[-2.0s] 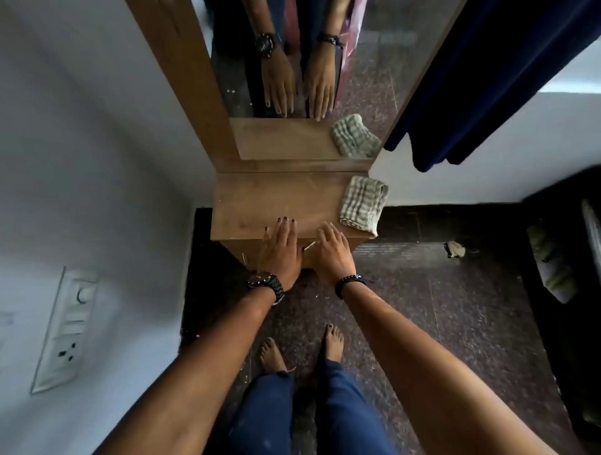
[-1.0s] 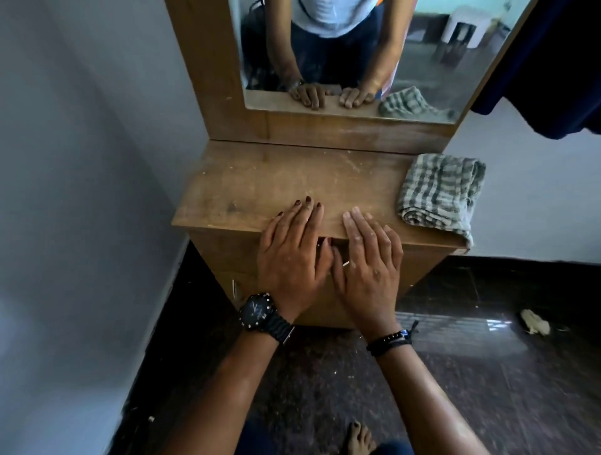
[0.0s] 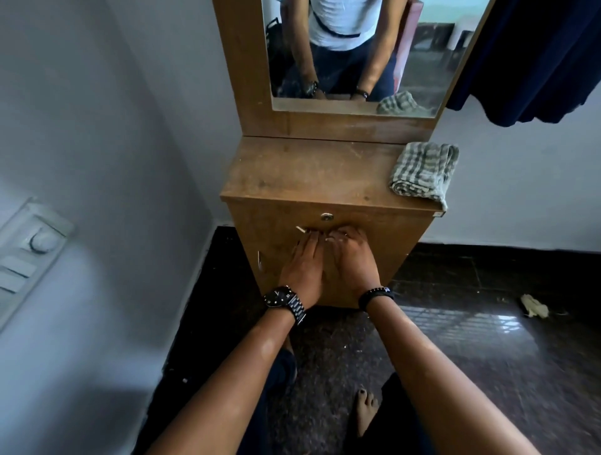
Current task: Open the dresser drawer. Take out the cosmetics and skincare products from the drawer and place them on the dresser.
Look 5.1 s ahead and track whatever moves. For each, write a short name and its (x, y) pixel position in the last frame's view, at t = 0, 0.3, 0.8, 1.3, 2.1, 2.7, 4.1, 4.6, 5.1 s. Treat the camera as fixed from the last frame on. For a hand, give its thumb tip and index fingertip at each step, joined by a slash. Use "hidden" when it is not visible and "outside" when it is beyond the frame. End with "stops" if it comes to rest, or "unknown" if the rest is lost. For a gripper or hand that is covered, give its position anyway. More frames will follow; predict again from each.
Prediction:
wooden dresser drawer: (327, 228) (329, 242) (324, 291) stops
lime green nail polish: hidden hidden (317, 217) (317, 217) (317, 217) hidden (277, 134) (277, 126) (278, 132)
dark glitter nail polish: hidden hidden hidden (331, 224) (331, 224) (325, 251) (292, 128) stops
left hand: (318, 264)/(320, 229) (319, 296)/(320, 255) (314, 239)/(321, 225) (321, 242)/(319, 225) (317, 298)/(320, 278) (315, 255)/(320, 240) (273, 116)/(280, 113) (281, 133)/(276, 108) (295, 233)/(294, 225)
right hand: (335, 248)/(331, 254) (335, 264)/(331, 270) (353, 243)/(340, 241) (343, 256)/(340, 252) (346, 317)/(337, 311) (325, 265)/(322, 246) (290, 123)/(289, 119) (307, 139)/(304, 128) (332, 234)/(325, 231)

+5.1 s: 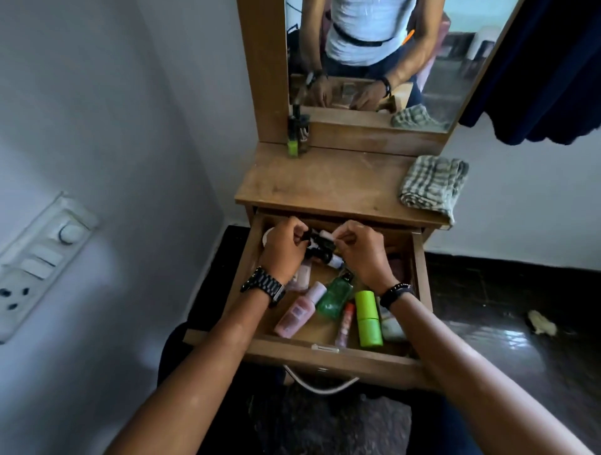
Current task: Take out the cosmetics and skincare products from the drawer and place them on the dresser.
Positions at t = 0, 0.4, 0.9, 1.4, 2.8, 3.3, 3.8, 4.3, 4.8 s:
clear nail polish with white label: (307, 249) (304, 246) (306, 237) (284, 155) (294, 146) stops
white nail polish with black cap: (331, 259) (324, 257) (333, 257) (320, 161) (305, 152) (305, 152) (305, 152) (305, 152) hidden
orange nail polish: (338, 249) (338, 249) (338, 249) (338, 249) (338, 249) (336, 253) (341, 238) (308, 164) (305, 158)
slim peach cosmetic bottle with black cap: hidden hidden hidden (317, 266) (317, 266) (315, 264) (320, 242) (287, 183) (288, 177)
left hand: (304, 240)/(304, 232) (309, 250)/(306, 238) (310, 236)/(309, 225) (290, 155)/(284, 135) (305, 239)/(306, 235) (313, 263)/(312, 254) (320, 245)/(314, 238) (291, 171)/(284, 180) (280, 163)/(283, 172)
right hand: (340, 242)/(333, 239) (325, 265)/(325, 252) (331, 258)/(338, 255) (320, 155)/(323, 156) (332, 234)/(329, 235) (343, 254)/(337, 248) (342, 249)/(346, 240) (305, 174)/(313, 172) (309, 173)/(315, 164)

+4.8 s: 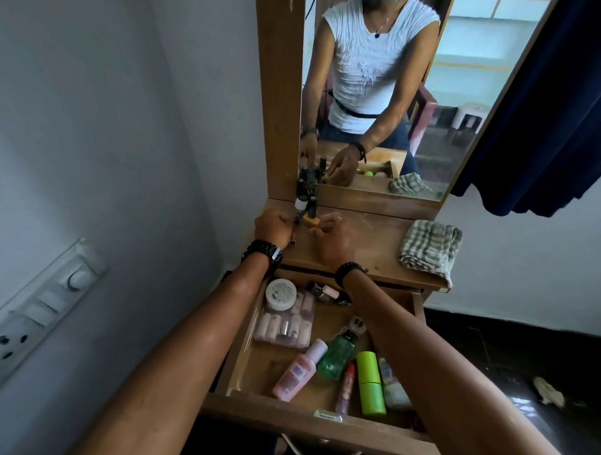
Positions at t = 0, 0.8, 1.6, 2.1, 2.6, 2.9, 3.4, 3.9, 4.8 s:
clear nail polish with wide black cap: (316, 289) (311, 290) (303, 257) (280, 221) (286, 221) stops
dark nail polish with white cap: (334, 294) (336, 297) (332, 258) (314, 227) stops
clear green bottle with black cap: (336, 356) (336, 356) (336, 356) (336, 356) (336, 356) (336, 356) (336, 356) (334, 361) (333, 327)
beige foundation bottle with black cap: (357, 326) (357, 326) (357, 326) (357, 326) (357, 326) (357, 326) (350, 331) (355, 340) (355, 323)
left hand: (287, 219)/(290, 227) (320, 290)/(314, 297) (306, 254)/(301, 240) (280, 215)/(279, 205) (284, 226)/(273, 211) (295, 271)/(292, 269) (319, 370)/(303, 345) (343, 352)/(329, 333) (344, 321)/(321, 309)
right hand: (314, 230)/(320, 222) (343, 304)/(344, 292) (329, 263)/(331, 259) (313, 235)/(314, 225) (321, 245)/(322, 233) (334, 271)/(333, 264) (351, 337)/(341, 328) (354, 353)/(344, 330) (358, 326)/(354, 313)

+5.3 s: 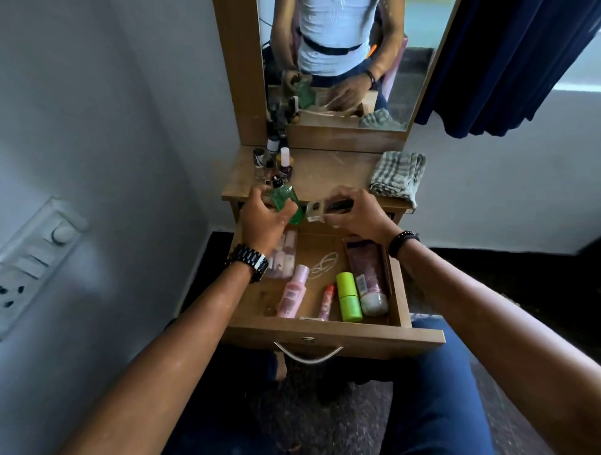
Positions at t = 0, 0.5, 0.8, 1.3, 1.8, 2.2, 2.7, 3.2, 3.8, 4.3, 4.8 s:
clear green bottle with black cap: (286, 201) (238, 170) (246, 169) stops
beige foundation bottle with black cap: (326, 208) (300, 171) (285, 177) stops
pink bottle with pale cap: (293, 293) (293, 293) (293, 293) (293, 293) (293, 291) (300, 281) (315, 208) (301, 178) stops
round white jar: (262, 233) (262, 233) (262, 233) (262, 233) (262, 233) (262, 233) (262, 233) (262, 233) (262, 233) (264, 232) (276, 245)
left hand: (293, 202)/(274, 192) (249, 171)/(232, 166) (256, 170)/(239, 164) (257, 196)/(242, 186) (301, 281)/(289, 280) (301, 271)/(298, 265) (310, 208)/(303, 201) (295, 203)/(297, 197) (268, 242)/(265, 231) (263, 239)/(262, 233) (263, 244)/(260, 229)
right hand: (322, 219)/(324, 205) (290, 180)/(296, 171) (280, 187)/(279, 182) (299, 198)/(292, 186) (303, 283)/(303, 273) (302, 275)/(306, 258) (312, 219)/(318, 198) (297, 179)/(308, 176) (294, 235)/(290, 228) (275, 252)/(275, 231) (275, 260)/(282, 234)

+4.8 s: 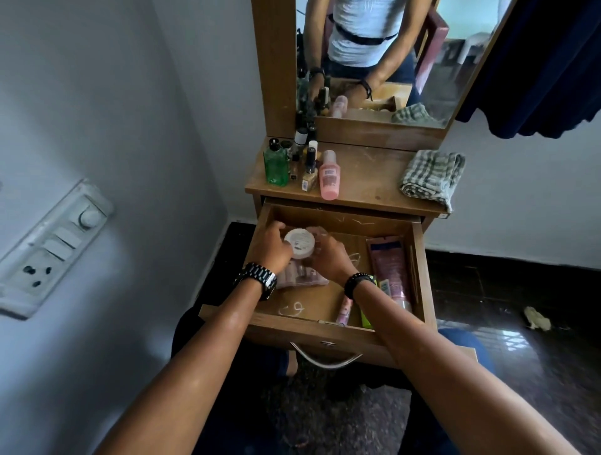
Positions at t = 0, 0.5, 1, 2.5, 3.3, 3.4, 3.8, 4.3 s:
round white jar: (299, 243) (311, 243) (352, 186) (334, 147) stops
clear case of pink tubes: (300, 273) (300, 273) (300, 273) (307, 253) (315, 255) (328, 260) (389, 258) (399, 171)
left hand: (285, 240)/(283, 224) (301, 241)/(295, 232) (309, 205)/(311, 198) (302, 243)/(294, 230) (301, 258)/(297, 241) (312, 261)/(310, 250) (368, 265)/(362, 254) (375, 187)/(369, 178)
right hand: (297, 258)/(304, 231) (305, 255)/(314, 228) (349, 199)/(358, 183) (349, 197)/(340, 194) (323, 262)/(327, 250) (336, 263)/(337, 255) (394, 261)/(397, 248) (405, 179)/(413, 171)

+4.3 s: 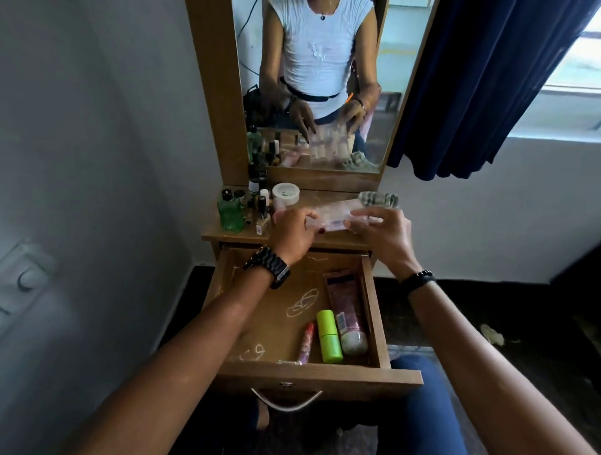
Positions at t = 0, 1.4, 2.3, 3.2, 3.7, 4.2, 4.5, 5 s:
red-pink lip balm stick: (306, 343) (306, 343) (308, 327) (323, 188) (319, 181) (319, 186) (319, 189) (318, 195)
lime green cylindrical bottle: (329, 336) (329, 336) (327, 338) (342, 184) (335, 173) stops
left hand: (321, 228)/(316, 220) (306, 284)/(308, 280) (318, 332)/(307, 335) (330, 195)/(319, 195) (321, 172)/(316, 171) (320, 182)/(313, 187) (328, 185)/(325, 179) (329, 277)/(333, 275)
right hand: (345, 221)/(352, 213) (327, 292)/(322, 290) (320, 338)/(322, 306) (337, 188)/(344, 181) (331, 176)/(339, 164) (332, 180)/(345, 164) (331, 191)/(340, 182) (342, 274)/(339, 272)

